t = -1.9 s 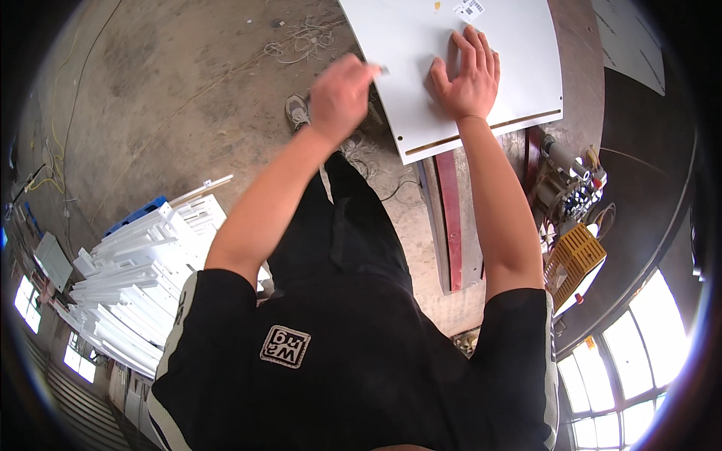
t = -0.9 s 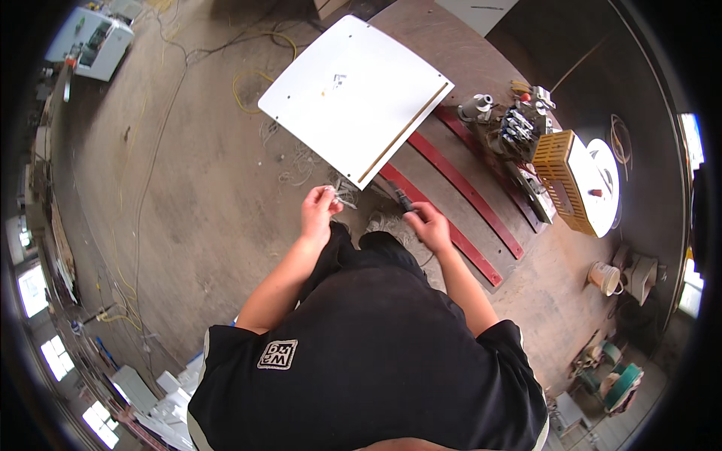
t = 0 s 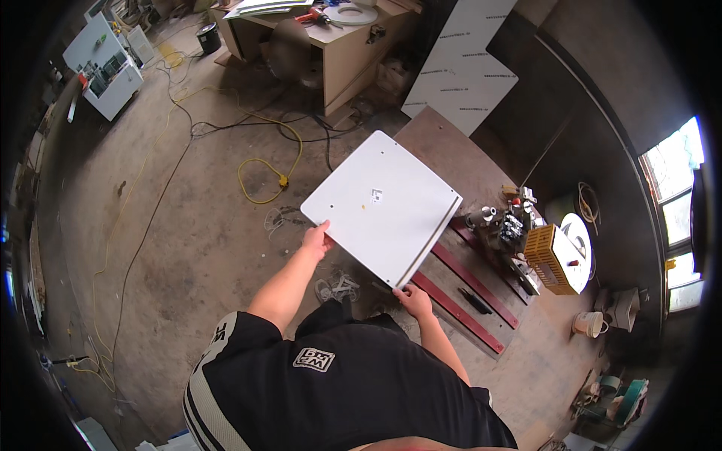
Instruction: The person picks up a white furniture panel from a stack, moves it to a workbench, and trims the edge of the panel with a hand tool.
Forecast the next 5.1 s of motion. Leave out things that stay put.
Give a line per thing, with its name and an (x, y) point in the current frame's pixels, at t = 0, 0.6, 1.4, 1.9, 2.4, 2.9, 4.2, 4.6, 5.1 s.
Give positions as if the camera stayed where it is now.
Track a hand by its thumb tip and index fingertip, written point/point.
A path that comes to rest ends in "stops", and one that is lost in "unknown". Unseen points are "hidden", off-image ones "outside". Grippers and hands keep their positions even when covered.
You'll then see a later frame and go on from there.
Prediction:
small white grooved panel: (381, 209) (366, 212) (220, 416) outside outside outside (106, 426) (103, 399) (89, 393)
small white grooved panel: hidden hidden outside hidden hidden hidden hidden (81, 410) hidden
left hand: (327, 221)/(331, 223) (336, 236)/(338, 228) (281, 428)/(267, 421) outside outside (242, 449)/(241, 445) outside (137, 437)/(138, 430) (113, 428)/(112, 423)
right hand: (397, 291)/(404, 291) (434, 284)/(429, 284) (248, 344)/(247, 337) (187, 448)/(190, 441) outside outside (94, 371)/(100, 369) (90, 348)/(96, 350) (80, 343)/(86, 348)

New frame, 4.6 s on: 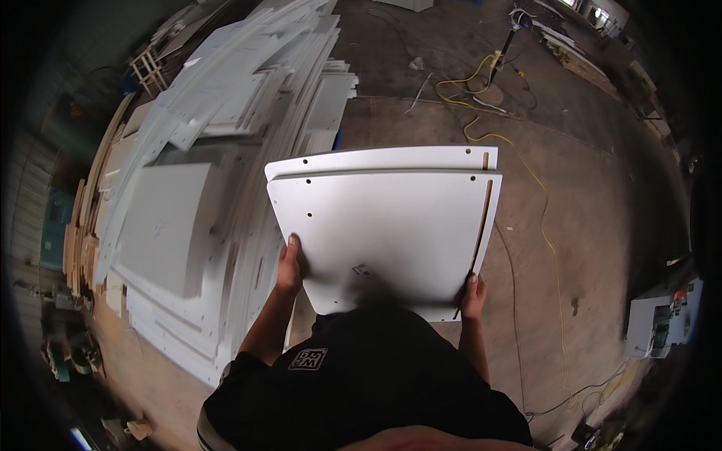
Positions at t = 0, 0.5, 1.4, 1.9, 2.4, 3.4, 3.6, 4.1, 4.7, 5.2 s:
small white grooved panel: (384, 239) (428, 142) (413, 37) (406, 8) outside outside outside outside outside hidden
small white grooved panel: (389, 159) (471, 59) outside hidden hidden hidden hidden hidden hidden hidden
left hand: (290, 239)/(305, 234) (353, 115)/(362, 124) (373, 27)/(379, 32) outside/(379, 4) outside outside outside outside outside outside
right hand: (473, 275)/(462, 276) (502, 185)/(490, 182) (460, 36)/(458, 44) (444, 9)/(443, 16) outside outside outside outside outside outside/(414, 1)

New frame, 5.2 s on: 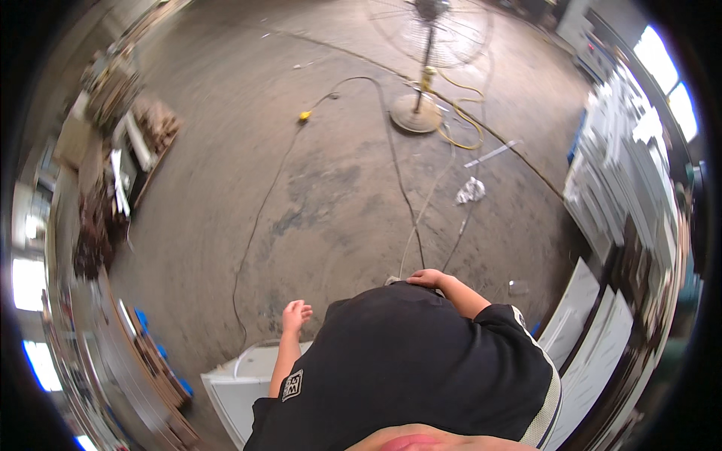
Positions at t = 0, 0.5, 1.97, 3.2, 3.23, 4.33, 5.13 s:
left hand: (301, 301)/(304, 302) (367, 217)/(365, 220) (499, 76)/(497, 78) (516, 19)/(515, 22) (518, 17)/(517, 19) outside outside
right hand: (407, 281)/(411, 281) (460, 253)/(458, 258) (566, 109)/(565, 115) (554, 40)/(553, 42) (554, 40)/(553, 42) (532, 6)/(532, 8) outside

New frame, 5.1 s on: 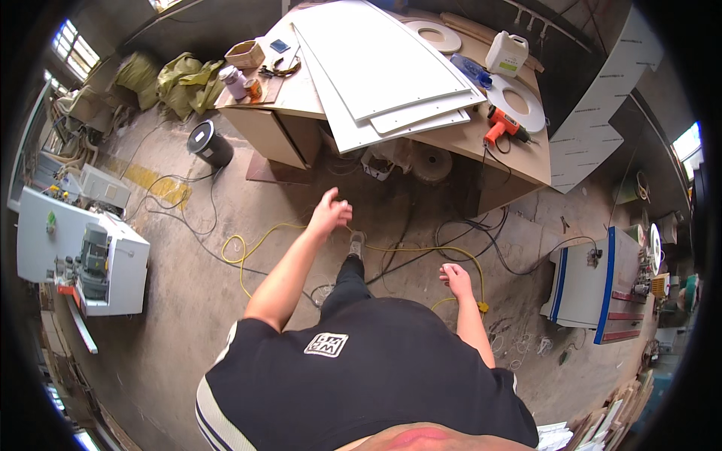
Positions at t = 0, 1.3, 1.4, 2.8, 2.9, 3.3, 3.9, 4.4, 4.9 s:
large white grooved panel: (378, 59) (393, 89) (392, 92) (520, 246) (522, 251) (571, 323) (631, 346) (603, 364) (594, 349)
left hand: (345, 204)/(336, 191) (373, 169)/(354, 153) (376, 179)/(358, 162) (420, 158)/(435, 171) (428, 163)/(443, 175) (510, 215)/(533, 224) (624, 276)/(619, 270) (636, 336)/(635, 324) (621, 326)/(619, 315)
right hand: (445, 266)/(442, 267) (436, 152)/(429, 155) (441, 162)/(434, 164) (474, 412)/(475, 403) (475, 416)/(476, 407) outside (581, 423)/(582, 411) (558, 409)/(558, 394) unknown

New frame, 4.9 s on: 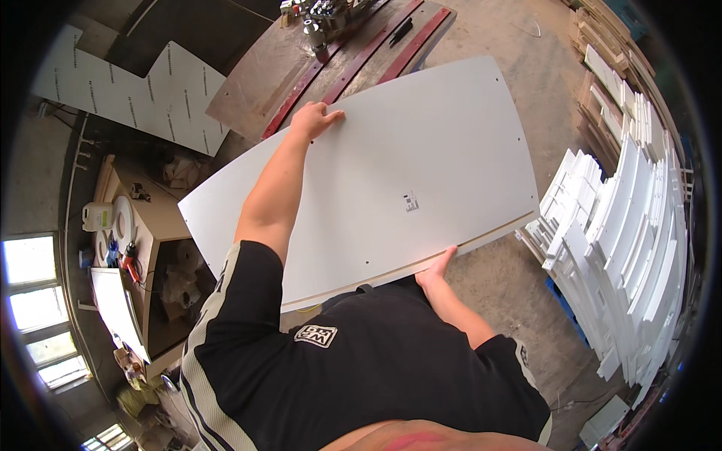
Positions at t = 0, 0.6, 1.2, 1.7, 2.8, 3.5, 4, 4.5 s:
large white grooved panel: (367, 180) (358, 149) (351, 136) (363, 126) (380, 122) (402, 112) (371, 125) (362, 118)
black hand trimming tool: (400, 32) (400, 32) (400, 32) (400, 32) (585, 202) (617, 248) hidden hidden
left hand: (343, 114)/(323, 115) (340, 89)/(329, 81) (356, 105)/(349, 89) (354, 109)/(348, 92) (369, 115)/(360, 100) (442, 167)/(441, 172) (346, 211)/(351, 213) (343, 194)/(348, 199)

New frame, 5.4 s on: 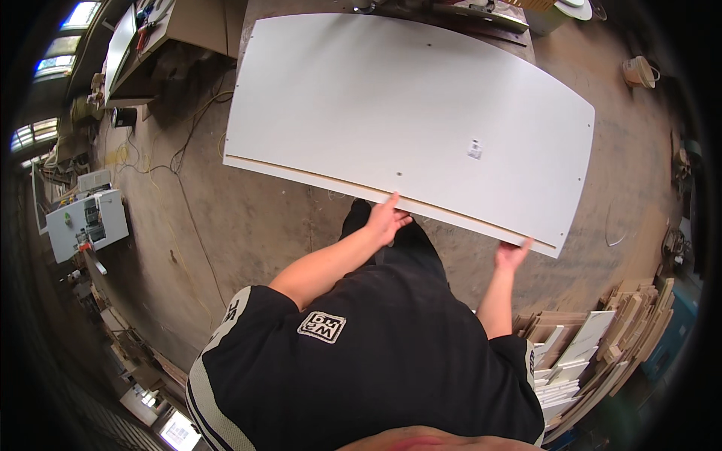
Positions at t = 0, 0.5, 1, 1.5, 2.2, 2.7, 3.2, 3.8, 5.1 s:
large white grooved panel: (412, 122) (415, 120) (430, 123) (429, 113) (412, 114) (389, 133) (391, 113) (402, 111) (438, 121)
left hand: (395, 192)/(404, 196) (313, 176)/(322, 181) (329, 271)/(331, 273) (311, 297)/(315, 297) (323, 276)/(325, 276) (261, 155)/(264, 153) (269, 90)/(261, 74) (279, 77)/(272, 59) (356, 74)/(346, 49)
right hand: (531, 236)/(523, 228) (488, 199)/(482, 198) (501, 193)/(490, 192) (503, 191)/(493, 190) (494, 196)/(484, 190) (479, 201)/(472, 198) (484, 211)/(477, 205) (482, 208)/(475, 201) (530, 236)/(522, 233)

